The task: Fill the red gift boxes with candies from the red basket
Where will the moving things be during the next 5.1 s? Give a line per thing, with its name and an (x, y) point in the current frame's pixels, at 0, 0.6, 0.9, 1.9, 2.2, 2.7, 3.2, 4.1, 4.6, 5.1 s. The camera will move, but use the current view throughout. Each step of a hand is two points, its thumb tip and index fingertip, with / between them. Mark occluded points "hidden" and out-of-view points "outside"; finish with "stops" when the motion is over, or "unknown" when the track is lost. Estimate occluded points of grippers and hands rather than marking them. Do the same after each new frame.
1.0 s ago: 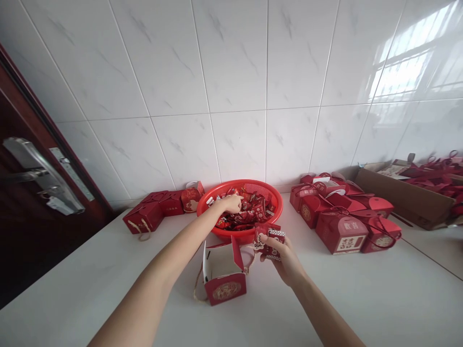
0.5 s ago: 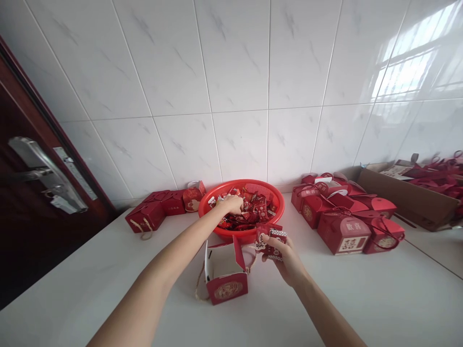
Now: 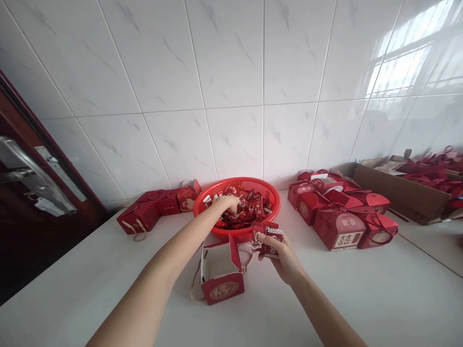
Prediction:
red gift box with rope handles and slotted flaps: (222, 275) (222, 275) (222, 275) (222, 275) (222, 275) (222, 275) (222, 275) (225, 278) (230, 289) (234, 295)
bunch of red candy packets: (268, 240) (268, 241) (266, 244) (264, 251) (264, 252) (261, 252) (255, 256) (261, 255) (266, 251) (224, 287)
small red wrapped candy: hidden (243, 198) (244, 204) (235, 246) (239, 246) (220, 256) hidden hidden (224, 292) hidden
right hand: (258, 234)/(256, 238) (258, 235)/(256, 238) (257, 237)/(255, 240) (254, 252)/(253, 255) (255, 252)/(253, 255) (251, 246)/(251, 254) (244, 254)/(251, 260) (253, 243)/(250, 244) (269, 236)/(261, 237) (217, 297)/(213, 291)

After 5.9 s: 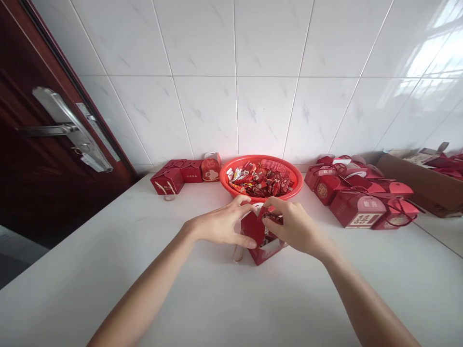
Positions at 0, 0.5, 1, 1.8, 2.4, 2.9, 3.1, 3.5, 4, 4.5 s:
bunch of red candy packets: (271, 226) (262, 230) (257, 234) (257, 234) hidden hidden hidden hidden hidden hidden
left hand: (257, 248)/(263, 214) (250, 219)/(252, 216) (245, 234)/(259, 205) (242, 240)/(257, 203) (247, 226)/(261, 206) (254, 219)/(262, 210) (260, 222)/(263, 222) (261, 221)/(255, 218) (256, 227)/(251, 211) (241, 244)/(248, 214)
right hand: (269, 220)/(267, 221) (267, 205)/(265, 208) (264, 216)/(253, 211) (274, 213)/(268, 211) (274, 229)/(268, 224) (274, 222)/(270, 217) (268, 219)/(269, 210) (263, 222)/(261, 215) (267, 219)/(272, 229) (284, 211)/(282, 215)

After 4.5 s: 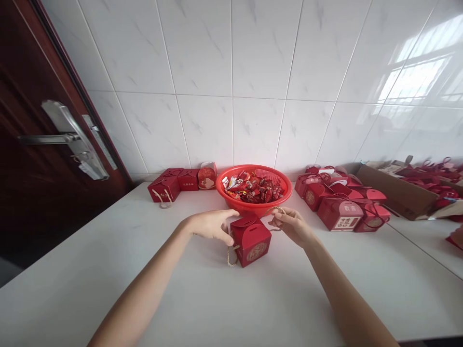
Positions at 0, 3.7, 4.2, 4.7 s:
red gift box with rope handles and slotted flaps: (250, 241) (394, 213) (388, 212) (388, 212)
left hand: (236, 245)/(242, 219) outside/(289, 335) unknown
right hand: (275, 214)/(274, 218) (401, 188)/(405, 190) (335, 187)/(336, 186) (260, 258)/(256, 266)

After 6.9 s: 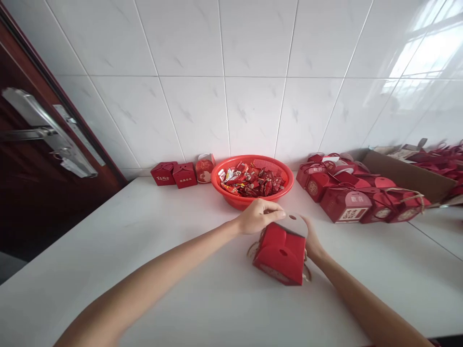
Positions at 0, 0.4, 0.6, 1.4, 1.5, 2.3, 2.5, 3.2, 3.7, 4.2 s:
red gift box with rope handles and oval emblem: (281, 254) (272, 241) (265, 235) (271, 226) (272, 226) (267, 225) (259, 225) (259, 227) (245, 231) (245, 231)
left hand: (287, 215)/(287, 224) (264, 208)/(264, 217) (255, 206)/(256, 214) (271, 223)/(274, 224) (274, 222)/(273, 223) (256, 223)/(258, 217) (248, 224)/(252, 216) (252, 219)/(251, 218) (254, 239)/(242, 214) (251, 233)/(242, 223)
right hand: (285, 218)/(283, 220) (288, 223)/(285, 218) (268, 246)/(265, 224) (274, 247)/(269, 251) (274, 249)/(270, 253) (273, 231)/(262, 236) (260, 229)/(258, 231) (269, 221)/(266, 212) (253, 234)/(258, 205) (260, 224)/(260, 203)

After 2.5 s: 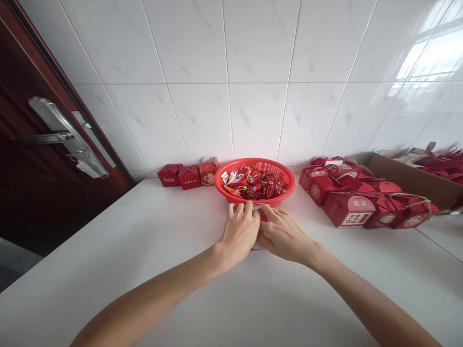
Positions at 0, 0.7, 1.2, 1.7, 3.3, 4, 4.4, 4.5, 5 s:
red gift box with rope handles and oval emblem: (260, 227) (260, 230) (246, 233) stops
left hand: (250, 226)/(253, 219) (253, 221)/(252, 221) (255, 242)/(243, 216) (251, 235)/(244, 225) (252, 177)/(248, 180) (253, 193)/(250, 189) (252, 192)/(253, 187) (250, 192)/(252, 187) (258, 178)/(256, 174)
right hand: (261, 231)/(259, 234) (270, 223)/(267, 215) (254, 236)/(260, 208) (261, 227)/(261, 206) (270, 223)/(266, 213) (272, 220)/(267, 213) (272, 220)/(266, 217) (272, 220)/(266, 217) (273, 221)/(266, 222)

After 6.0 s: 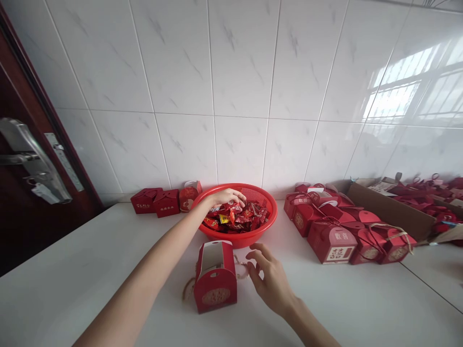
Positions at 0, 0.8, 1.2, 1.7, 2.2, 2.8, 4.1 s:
red candy packet with white spots: hidden hidden (245, 213) (267, 231) (272, 240) (267, 245) (271, 249)
dark red candy packet with white lettering: hidden hidden (245, 208) (259, 220) (259, 224) (259, 227) (251, 228)
left hand: (241, 203)/(246, 201) (240, 223)/(248, 213) (246, 221)/(254, 211) (261, 240)/(273, 214) (265, 244)/(277, 217) (267, 243)/(275, 219) (257, 238)/(259, 232)
right hand: (251, 261)/(245, 263) (251, 263)/(244, 264) (252, 262)/(245, 262) (266, 237)/(264, 237) (270, 240)/(266, 242) (273, 237)/(272, 246) (268, 238)/(267, 249)

